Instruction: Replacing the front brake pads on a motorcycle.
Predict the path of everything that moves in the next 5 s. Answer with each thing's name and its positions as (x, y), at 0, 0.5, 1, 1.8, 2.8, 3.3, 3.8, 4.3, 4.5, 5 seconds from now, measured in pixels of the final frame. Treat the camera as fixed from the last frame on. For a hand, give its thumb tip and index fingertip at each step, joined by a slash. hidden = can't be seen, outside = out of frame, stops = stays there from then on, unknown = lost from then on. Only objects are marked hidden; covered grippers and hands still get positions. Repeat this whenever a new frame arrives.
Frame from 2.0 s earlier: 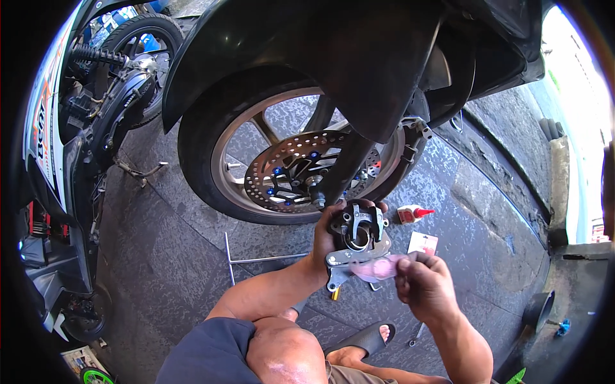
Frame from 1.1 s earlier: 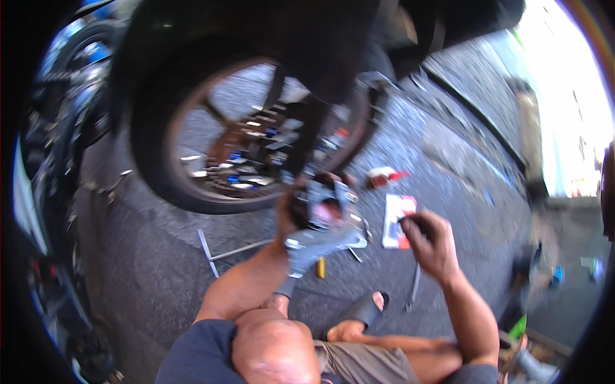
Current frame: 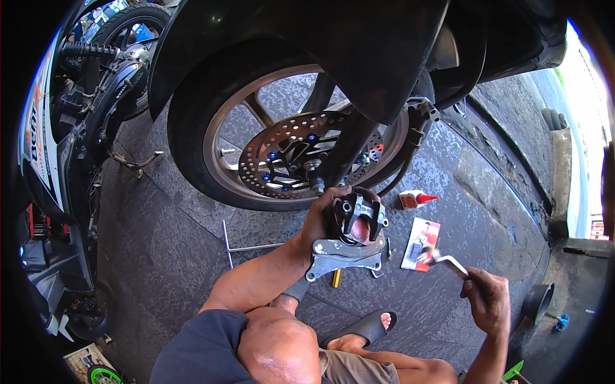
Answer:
black brake caliper with silver bracket: (354, 232) (357, 234) (372, 251) (391, 256) (387, 257) (387, 256) (369, 243) (370, 243) (366, 241) (371, 239)
pink plastic wrapper: (359, 229) hidden hidden hidden (396, 258) (397, 261) hidden hidden hidden hidden
silver offset ring wrench: (460, 271) (422, 248) (427, 311) (436, 317) (412, 260) (407, 255) (446, 278) (434, 291) (432, 289) (435, 269)
left hand: (346, 187)/(376, 196) (355, 189)/(382, 202) (378, 207)/(393, 220) (398, 212)/(405, 222) (388, 208)/(405, 216) (387, 212)/(405, 215) (378, 201)/(386, 213) (378, 200)/(383, 214) (377, 197)/(382, 212) (378, 195)/(387, 210)
right hand: (469, 280)/(466, 273) (458, 259)/(458, 249) (445, 365)/(445, 322) (443, 366)/(450, 335) (416, 305)/(422, 268) (414, 294)/(418, 262) (453, 323)/(458, 292) (485, 330)/(485, 302) (487, 324)/(486, 297) (494, 314)/(495, 287)

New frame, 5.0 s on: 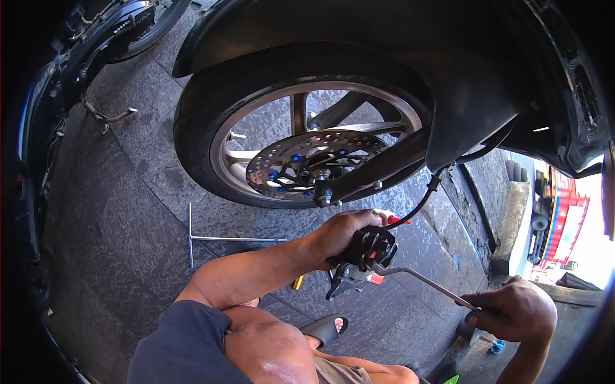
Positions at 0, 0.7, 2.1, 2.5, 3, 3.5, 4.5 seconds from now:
black brake caliper with silver bracket: (365, 254) (382, 266) (372, 264) (372, 263) (385, 275) (394, 280) (383, 276)
silver offset ring wrench: (438, 287) (416, 320) (434, 315) (436, 306) (412, 332) (399, 342) (439, 324)
left hand: (378, 216)/(384, 231) (392, 227)/(393, 239) (387, 228)/(390, 239) (387, 228)/(390, 242) (395, 235)/(397, 247) (410, 242)/(408, 253) (396, 240)/(407, 253)
right hand: (469, 322)/(466, 303) (418, 355)/(419, 344) (455, 347)/(452, 332) (454, 341)/(452, 330) (412, 375)/(417, 352) (389, 378)/(402, 359) (452, 364)/(455, 343)

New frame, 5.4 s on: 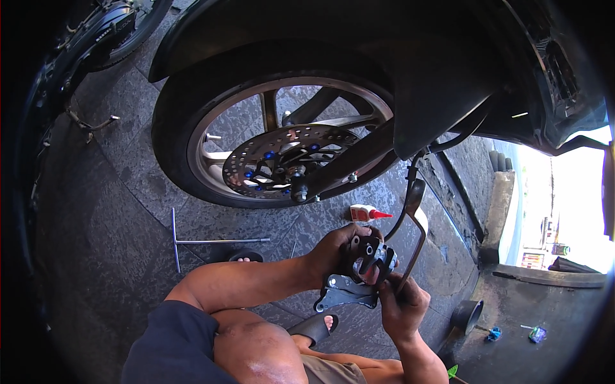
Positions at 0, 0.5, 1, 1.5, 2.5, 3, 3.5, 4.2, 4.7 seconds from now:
black brake caliper with silver bracket: (362, 269) (356, 253) (351, 250) (353, 250) (374, 247) (364, 236) (353, 248) (358, 263) (369, 270)
pink plastic wrapper: (371, 274) (362, 257) (356, 252) (360, 251) hidden hidden (357, 253) (359, 267) hidden
silver offset ring wrench: (416, 255) (434, 307) (420, 299) (421, 293) (386, 309) (393, 291) (420, 298) (409, 318) (413, 326)
left hand: (363, 229)/(378, 237) (357, 217)/(372, 223) (357, 219)/(371, 225) (360, 216)/(372, 227) (367, 211)/(372, 219) (364, 203)/(375, 215) (358, 212)/(371, 223) (374, 226)/(382, 237) (384, 232)/(392, 243)
right hand: (382, 282)/(384, 277) (434, 339)/(433, 319) (444, 338)/(446, 317) (446, 334)/(449, 317) (372, 344)/(377, 330) (391, 331)/(397, 313) (444, 328)/(441, 315) (419, 353)/(421, 329) (419, 358)/(421, 337)

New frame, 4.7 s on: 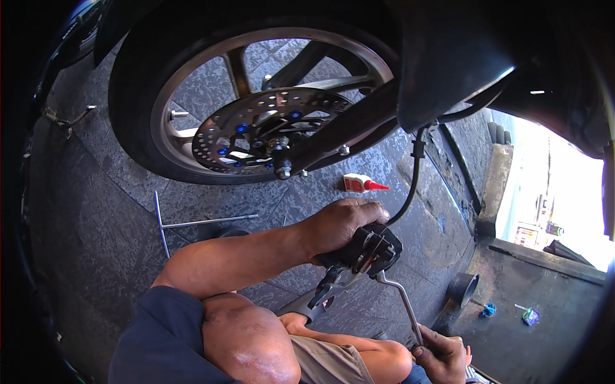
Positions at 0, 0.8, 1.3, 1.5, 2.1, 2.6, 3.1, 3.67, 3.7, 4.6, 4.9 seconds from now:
black brake caliper with silver bracket: (365, 255) (372, 257) (376, 245) (366, 238) (366, 229) (362, 216) (347, 209) (305, 189) (305, 187) (350, 215) (339, 211)
silver offset ring wrench: (410, 313) (399, 318) (388, 305) (384, 303) (378, 293) (363, 279) (357, 267) (367, 273) (367, 272) (371, 275) (364, 275)
left hand: (382, 214)/(391, 225) (379, 213)/(387, 222) (375, 202)/(379, 216) (370, 197)/(383, 197) (367, 190)/(381, 201) (358, 176)/(372, 188) (347, 163)/(353, 172) (317, 149)/(333, 163) (314, 148)/(330, 160) (349, 169)/(365, 188) (341, 166)/(359, 187)
right hand: (416, 348)/(418, 325) (395, 356)/(402, 336) (376, 348)/(386, 328) (373, 352)/(384, 327) (364, 338)/(375, 316) (350, 319)/(359, 302) (342, 310)/(355, 288) (365, 309)/(372, 280) (365, 308)/(371, 279) (366, 314)/(374, 292) (361, 311)/(370, 289)

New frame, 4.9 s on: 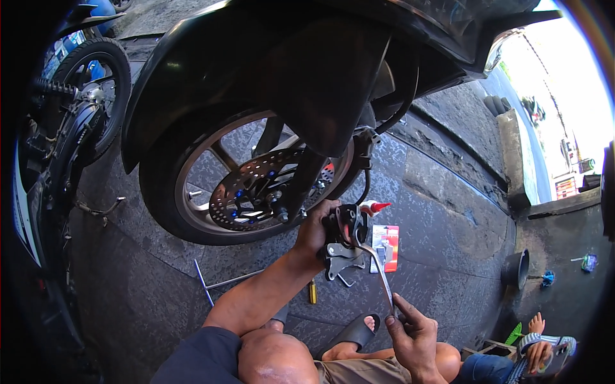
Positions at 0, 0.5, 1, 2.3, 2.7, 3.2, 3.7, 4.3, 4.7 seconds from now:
silver offset ring wrench: (385, 285) (383, 282) (406, 288) (392, 276) (384, 283) (369, 283) (354, 280) (362, 282) (360, 283)
left hand: (335, 199)/(355, 211) (342, 196)/(354, 203) (337, 203)/(358, 212) (347, 203)/(367, 211) (348, 200)/(367, 204) (354, 198)/(361, 209) (347, 202)/(352, 212) (358, 202)/(363, 211) (357, 204)/(360, 214)
right hand: (391, 319)/(395, 297) (386, 314)/(390, 293) (433, 318)/(426, 294) (392, 310)/(393, 292) (382, 310)/(383, 297) (364, 306)/(368, 297) (346, 303)/(353, 295) (352, 310)/(350, 310) (351, 311)/(346, 311)

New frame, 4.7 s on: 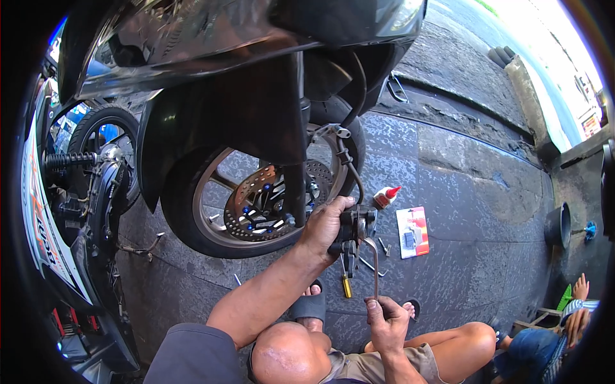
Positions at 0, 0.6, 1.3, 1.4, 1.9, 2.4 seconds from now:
black brake caliper with silver bracket: (355, 230) (366, 216) (348, 227) (342, 231) (335, 232) (345, 238)
pink plastic wrapper: hidden hidden (352, 228) (345, 230) (338, 228) (347, 234)
silver offset ring wrench: (376, 273) (370, 263) (389, 276) (390, 286) (387, 286) (380, 274)
left hand: (351, 198)/(357, 207) (365, 186)/(370, 193) (340, 194)/(363, 208) (336, 197)/(360, 209) (320, 203)/(351, 207) (324, 208)/(341, 208)
right hand: (369, 302)/(367, 302) (360, 289)/(358, 288) (407, 303)/(420, 302) (422, 307)/(433, 303) (397, 297)/(404, 294) (377, 234)/(372, 222)

